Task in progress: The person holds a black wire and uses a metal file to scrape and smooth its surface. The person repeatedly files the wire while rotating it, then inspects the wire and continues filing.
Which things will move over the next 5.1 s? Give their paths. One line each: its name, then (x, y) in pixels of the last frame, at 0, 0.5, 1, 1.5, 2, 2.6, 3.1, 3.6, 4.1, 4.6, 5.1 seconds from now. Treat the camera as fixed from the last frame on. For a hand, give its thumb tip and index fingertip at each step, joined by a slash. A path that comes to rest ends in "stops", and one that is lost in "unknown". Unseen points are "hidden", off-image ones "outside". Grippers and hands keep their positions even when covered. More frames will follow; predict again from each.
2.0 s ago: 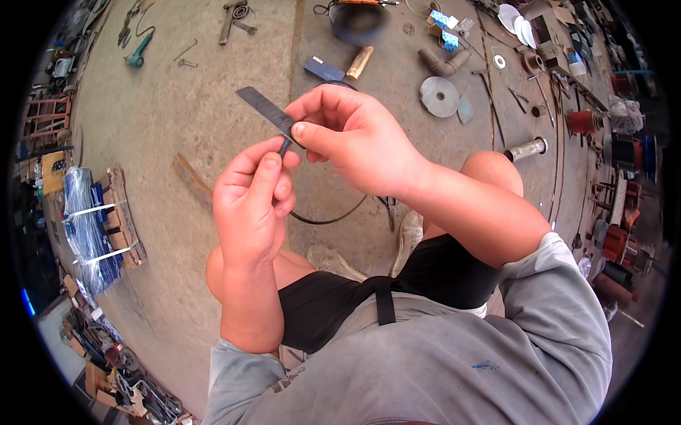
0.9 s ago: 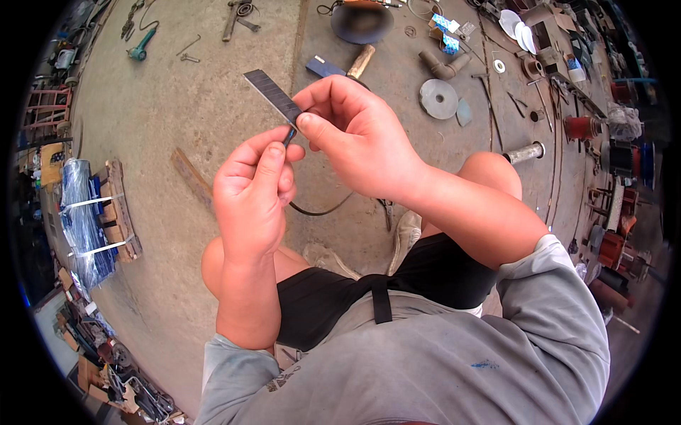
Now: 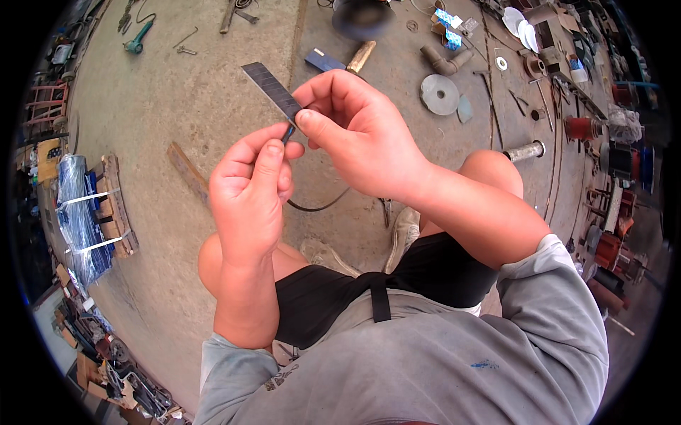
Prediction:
flat dark metal blade: (272, 91) (267, 99) (261, 106) (265, 97) (264, 105) (288, 79) (317, 39) outside (342, 14) (317, 60) (294, 75)
black wire loop: (287, 134) (287, 136) (285, 142) (287, 138) (286, 141) (287, 134) (299, 115) (292, 79) (305, 104) (307, 132) (281, 124)
left hand: (273, 143)/(283, 125) (273, 144)/(282, 126) (274, 145)/(282, 128) (273, 145)/(281, 128) (276, 146)/(282, 132) (264, 146)/(282, 131) (267, 142)/(296, 140) (242, 145)/(263, 152) (273, 140)/(280, 127) (282, 153)/(292, 130) (259, 142)/(280, 122)

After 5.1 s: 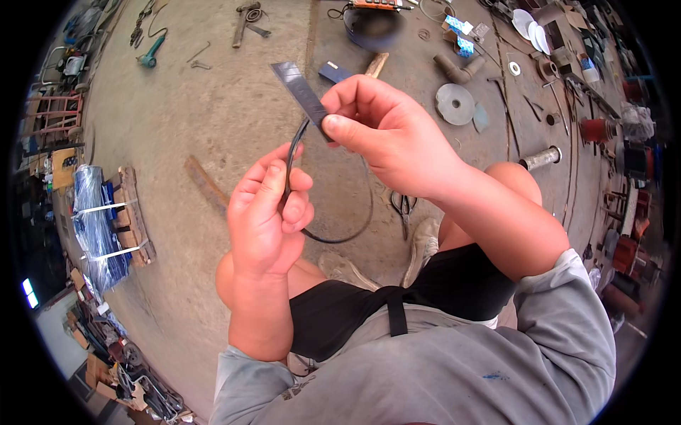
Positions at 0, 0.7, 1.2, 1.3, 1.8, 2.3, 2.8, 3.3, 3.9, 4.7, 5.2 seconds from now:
flat dark metal blade: (304, 98) (298, 105) (286, 109) (283, 111) (274, 128) (273, 128) (266, 149) (280, 117) (280, 116) (265, 143) (280, 122)
black wire loop: (294, 147) (299, 157) (296, 161) (296, 162) (294, 172) (296, 173) (295, 179) (294, 164) (296, 164) (295, 178) (295, 170)
left hand: (273, 165)/(294, 144) (280, 172)/(300, 141) (280, 177)/(297, 143) (280, 178)/(297, 144) (276, 178)/(290, 144) (278, 178)/(292, 145) (277, 174)/(291, 148) (276, 181)/(294, 139) (280, 183)/(297, 139) stops
right hand: (329, 120)/(324, 115) (324, 125)/(320, 116) (313, 130)/(308, 121) (312, 131)/(307, 123) (309, 143)/(303, 133) (307, 149)/(303, 138) (306, 160)/(299, 149) (311, 140)/(307, 125) (312, 139)/(309, 124) (308, 161)/(299, 147) (310, 143)/(305, 128)

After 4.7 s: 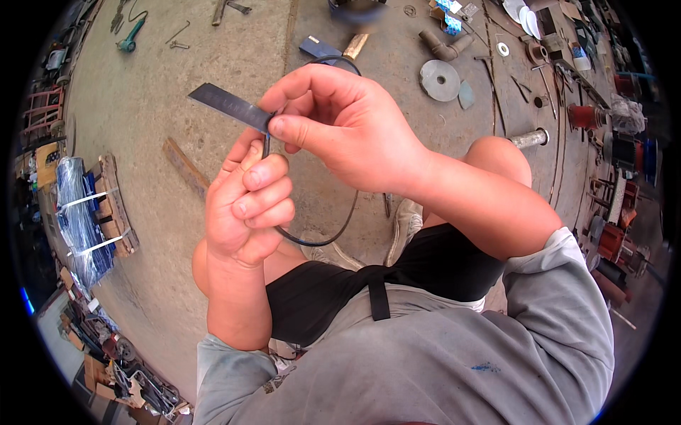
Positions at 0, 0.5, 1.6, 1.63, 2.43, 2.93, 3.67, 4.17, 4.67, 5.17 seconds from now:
flat dark metal blade: (233, 107) (250, 84) (240, 99) (239, 100) (294, 20) (326, 0) (271, 77) (265, 81) stops
black wire loop: (266, 146) (266, 136) (267, 144) (268, 145) (282, 114) (313, 117) (291, 130) stops
left hand: (250, 155)/(263, 116) (250, 157)/(266, 109) (250, 151)/(264, 114) (249, 150)/(264, 115) (249, 146)/(276, 127) (287, 156)/(306, 134) (280, 160)/(285, 126) (276, 162)/(280, 123) stops
right hand: (279, 125)/(270, 111) (281, 106)/(277, 90) (278, 121)/(276, 105) (278, 123)/(276, 107) (319, 40)/(311, 36) (345, 21)/(333, 15) (305, 87)/(303, 83) (300, 92)/(299, 87) stops

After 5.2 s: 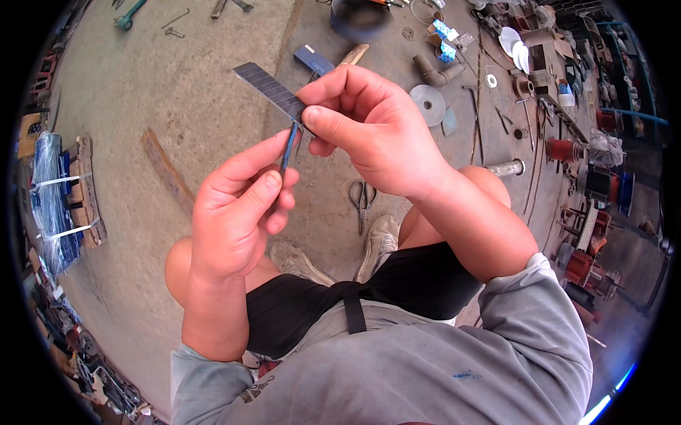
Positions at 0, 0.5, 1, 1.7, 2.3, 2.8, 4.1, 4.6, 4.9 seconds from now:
flat dark metal blade: (272, 93) (268, 98) (265, 100) (264, 105) (282, 83) (269, 100) (256, 119) (267, 103) (259, 111)
black wire loop: (288, 148) (287, 148) (285, 151) (285, 155) (281, 146) (284, 153) (280, 161) (276, 149) (277, 155)
left hand: (270, 177)/(279, 135) (271, 175)/(280, 135) (269, 177)/(277, 136) (269, 179)/(277, 135) (264, 179)/(273, 131) (266, 179)/(274, 131) (260, 184)/(267, 138) (258, 179)/(266, 130) (260, 180)/(265, 129)
right hand: (311, 110)/(306, 103) (306, 111)/(296, 103) (306, 114)/(296, 105) (307, 120)/(293, 108) (326, 107)/(307, 85) (318, 124)/(304, 111) (310, 140)/(291, 124) (316, 128)/(299, 113) (309, 132)/(295, 117)

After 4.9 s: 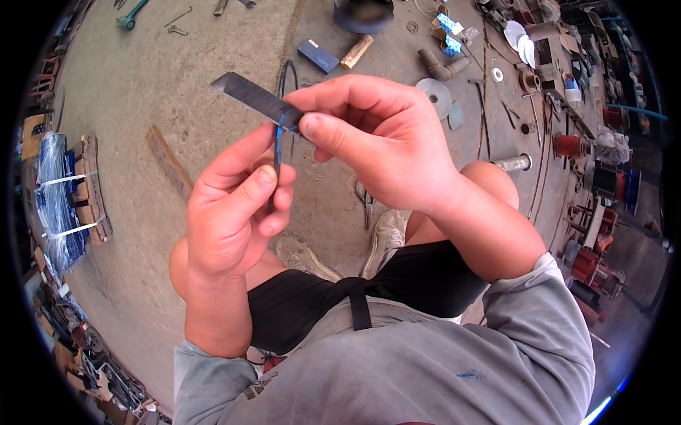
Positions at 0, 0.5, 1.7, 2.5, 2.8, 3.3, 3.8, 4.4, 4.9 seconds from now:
flat dark metal blade: (259, 101) (259, 111) (249, 122) (260, 97) (260, 97) (255, 105) (250, 114) (260, 94) (256, 104)
left hand: (260, 171)/(265, 121) (266, 174)/(269, 126) (254, 177)/(262, 130) (250, 177)/(266, 127) (249, 177)/(267, 127) (249, 179)/(264, 128) (245, 176)/(259, 129) stops
right hand: (309, 122)/(295, 107) (312, 130)/(296, 115) (302, 141)/(292, 134) (305, 119)/(300, 120) (304, 121)/(302, 121) (303, 127)/(297, 122) (300, 133)/(295, 130) (303, 118)/(301, 118) (303, 130)/(300, 127)

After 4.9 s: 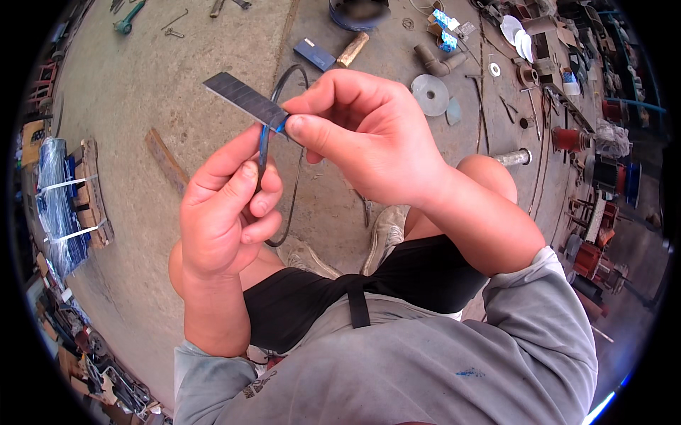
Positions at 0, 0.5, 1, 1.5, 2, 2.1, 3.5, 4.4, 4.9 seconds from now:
flat dark metal blade: (248, 101) (255, 93) (250, 105) (240, 134) (245, 111) (244, 112) (237, 123) (242, 116) (242, 124)
black wire loop: (264, 147) (268, 144) (267, 150) (263, 165) (265, 153) (265, 153) (261, 160) (265, 158) (267, 161)
left hand: (241, 168)/(257, 121) (248, 172)/(262, 124) (246, 175)/(259, 127) (243, 171)/(259, 124) (240, 171)/(255, 126) (240, 171)/(255, 126) (235, 176)/(249, 135) stops
right hand: (295, 125)/(292, 122) (301, 114)/(298, 113) (299, 124)/(297, 124) (294, 138)/(292, 139) (296, 130)/(294, 129) (294, 130)/(295, 128) (291, 142)/(285, 137) (295, 139)/(293, 137) (297, 142)/(291, 139)

